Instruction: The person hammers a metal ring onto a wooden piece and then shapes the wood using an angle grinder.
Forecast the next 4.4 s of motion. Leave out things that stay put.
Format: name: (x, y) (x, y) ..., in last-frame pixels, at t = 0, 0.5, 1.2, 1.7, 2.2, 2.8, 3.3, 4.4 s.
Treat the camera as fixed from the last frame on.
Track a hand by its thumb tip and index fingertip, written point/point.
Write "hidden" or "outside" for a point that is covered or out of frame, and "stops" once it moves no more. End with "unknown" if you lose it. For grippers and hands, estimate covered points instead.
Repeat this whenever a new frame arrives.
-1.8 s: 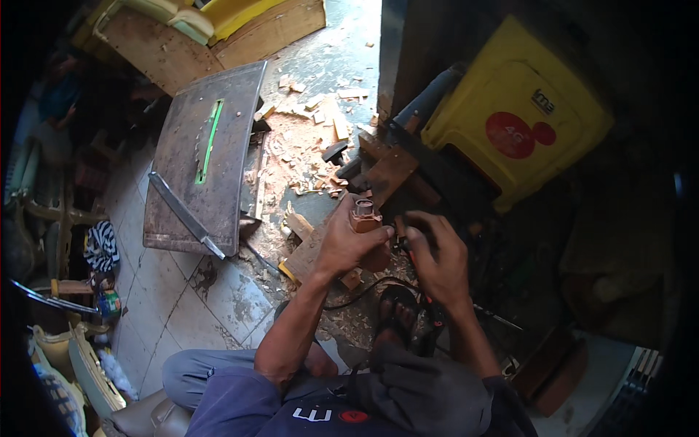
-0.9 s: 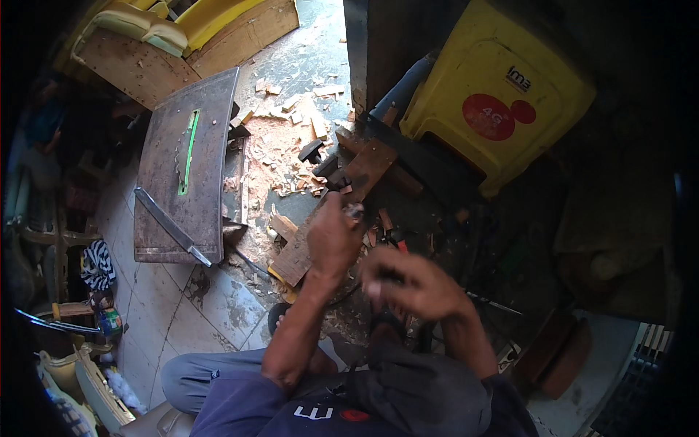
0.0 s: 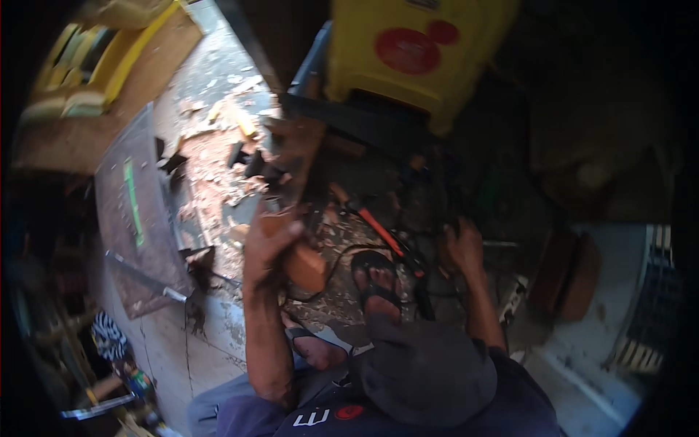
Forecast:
wooden handle with metal ring: (293, 243) (312, 242) (302, 250) (292, 243) (315, 254) (312, 256) (311, 255) (325, 231)
small carving knife: hidden hidden hidden hidden (408, 254) (415, 233) (414, 227) (387, 230)
left hand: (299, 227)/(288, 194) (311, 230)/(315, 199) (288, 239)/(314, 205) (297, 223)/(286, 189) (336, 245)/(329, 215) (342, 263)/(326, 226) (318, 248)/(320, 216) (359, 232)/(321, 203)
right hand: (448, 226)/(454, 216) (442, 243)/(451, 229) (440, 242)/(452, 220) (413, 246)/(419, 235) (412, 257)/(410, 244) (418, 241)/(418, 232) (422, 228)/(415, 209) (368, 243)/(358, 208)

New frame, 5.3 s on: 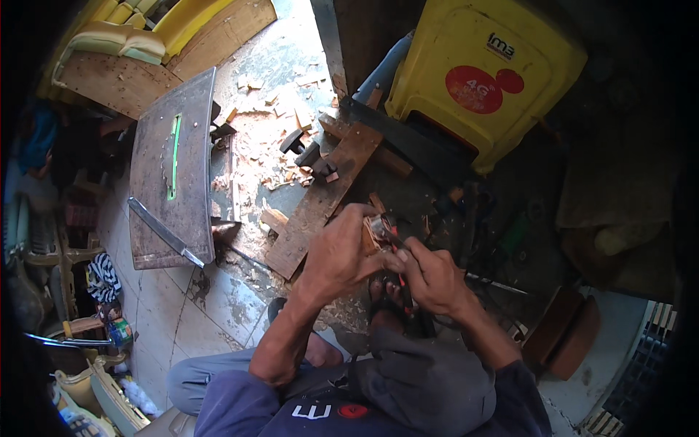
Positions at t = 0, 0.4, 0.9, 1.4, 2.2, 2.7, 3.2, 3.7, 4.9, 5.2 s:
wooden handle with metal ring: (369, 238) (375, 235) (358, 230) (371, 237) (357, 237) (351, 250) (340, 245) (345, 247) (360, 229) (357, 223)
small carving knife: (402, 247) (397, 246) (384, 243) (390, 241) (387, 247) (388, 256) (417, 221) (405, 221) (408, 221) (410, 218)
left hand: (402, 261)/(372, 217) (402, 252)/(376, 208) (383, 248)/(359, 202) (378, 252)/(365, 213) (379, 261)/(358, 215) (373, 264)/(358, 222) (342, 218)/(351, 207) (342, 223)/(359, 203) (368, 255)/(360, 202) (362, 244)/(355, 193)
right hand: (400, 267)/(399, 259) (399, 259)/(390, 249) (392, 246)/(386, 213) (391, 247)/(385, 212) (393, 252)/(384, 213) (394, 258)/(380, 218) (421, 219)/(396, 216) (409, 217)/(387, 220) (412, 218)/(391, 217) (414, 216)/(405, 212)

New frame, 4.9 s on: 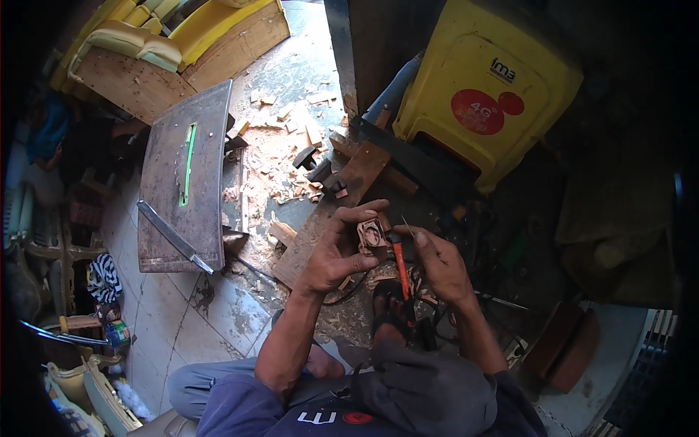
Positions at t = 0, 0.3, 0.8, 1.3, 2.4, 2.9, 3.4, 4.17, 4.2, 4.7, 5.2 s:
wooden handle with metal ring: (370, 240) (367, 235) (355, 243) (358, 238) (325, 229) (307, 228) (317, 227) (310, 226) (310, 228) (320, 223) (312, 225)
claw hammer with orange handle: (403, 276) (403, 276) (403, 276) (403, 276) (399, 263) (344, 240) (420, 246) (336, 236) (332, 236) (401, 236) (319, 222)
small carving knife: (414, 235) (416, 233) (431, 274) (425, 278) hidden hidden hidden hidden hidden hidden hidden
left hand: (377, 265)/(371, 215) (371, 255)/(365, 207) (363, 230)/(356, 206) (380, 241)/(358, 211) (338, 236)/(331, 217) (331, 230)/(318, 214) (336, 235)/(322, 219) (333, 228)/(319, 212) (332, 228)/(317, 212) (338, 232)/(324, 216) (335, 228)/(319, 213)
right hand: (419, 232)/(398, 231) (420, 231)/(411, 227) (426, 276)/(435, 259) (422, 288)/(432, 271) (403, 272)/(408, 261) (371, 255)/(369, 239) (375, 256)/(376, 238) (373, 254)/(375, 241) (370, 253)/(373, 239) (368, 247)/(376, 235) (366, 244)/(369, 228)

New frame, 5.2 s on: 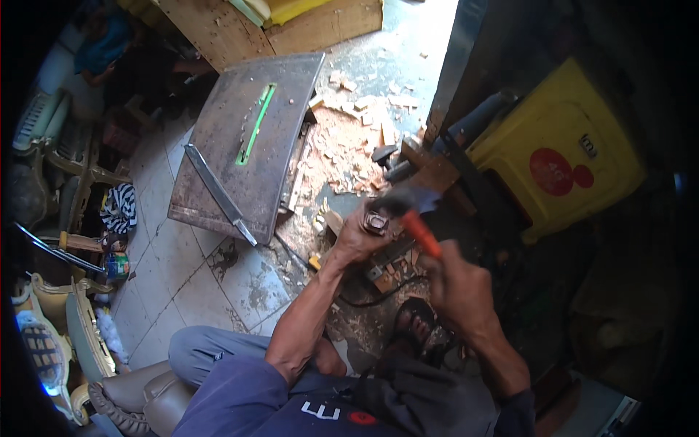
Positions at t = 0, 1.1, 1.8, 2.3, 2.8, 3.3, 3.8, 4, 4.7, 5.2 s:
claw hammer with orange handle: (424, 238) (534, 277) (441, 250) (472, 253) (434, 241) (506, 279) (417, 237) (420, 241) (414, 239) (433, 250)
right hand: (433, 265)/(440, 250) (453, 272)/(462, 257) (439, 267)/(451, 269) (441, 280)/(443, 276) (433, 264)/(443, 258) (434, 266)/(437, 246) (425, 260)/(439, 254) (423, 266)/(437, 264) (426, 261)/(434, 254) (431, 262)/(437, 254)

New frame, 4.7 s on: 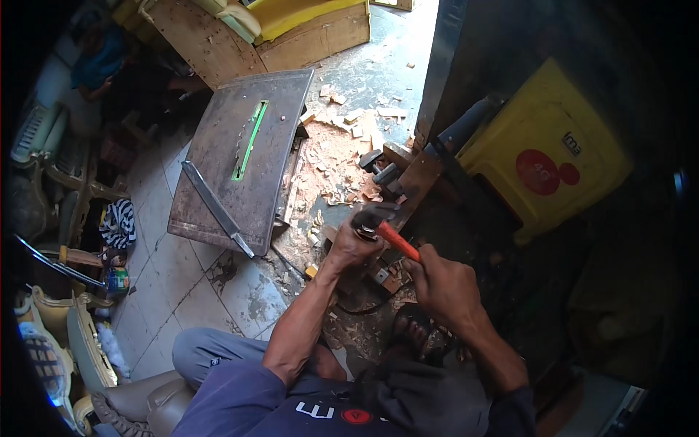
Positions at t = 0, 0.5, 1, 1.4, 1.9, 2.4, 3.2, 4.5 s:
claw hammer with orange handle: (402, 245) (421, 254) (441, 251) (411, 249) (471, 258) (423, 243) (416, 255) (420, 242)
right hand: (414, 264)/(422, 257) (420, 266)/(426, 258) (425, 271)/(431, 253) (420, 268)/(422, 255) (425, 270)/(430, 257) (422, 265)/(430, 249) (422, 277)/(432, 272) (421, 258)/(433, 257)

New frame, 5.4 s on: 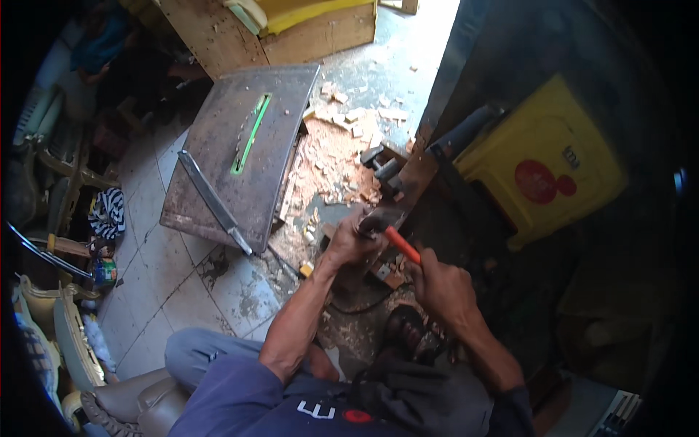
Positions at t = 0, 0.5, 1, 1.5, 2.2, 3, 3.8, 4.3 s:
wooden handle with metal ring: (364, 232) (371, 232) (363, 223) (374, 238) (378, 227) (360, 242) (369, 246) (372, 251)
claw hammer with orange handle: (405, 247) (417, 261) (431, 262) (444, 297) (438, 295) (521, 294) (414, 264) (500, 283)
left hand: (386, 244)/(377, 227) (386, 239)/(376, 222) (382, 232)/(370, 216) (388, 230)/(378, 216) (388, 233)/(375, 213) (377, 250)/(373, 237) (379, 249)/(374, 241) (382, 255)/(376, 243)
right hand: (415, 271)/(425, 261) (421, 275)/(427, 263) (427, 275)/(430, 276) (438, 309)/(435, 308) (436, 307)/(434, 307) (462, 296)/(462, 284) (421, 288)/(429, 281) (424, 281)/(437, 276)

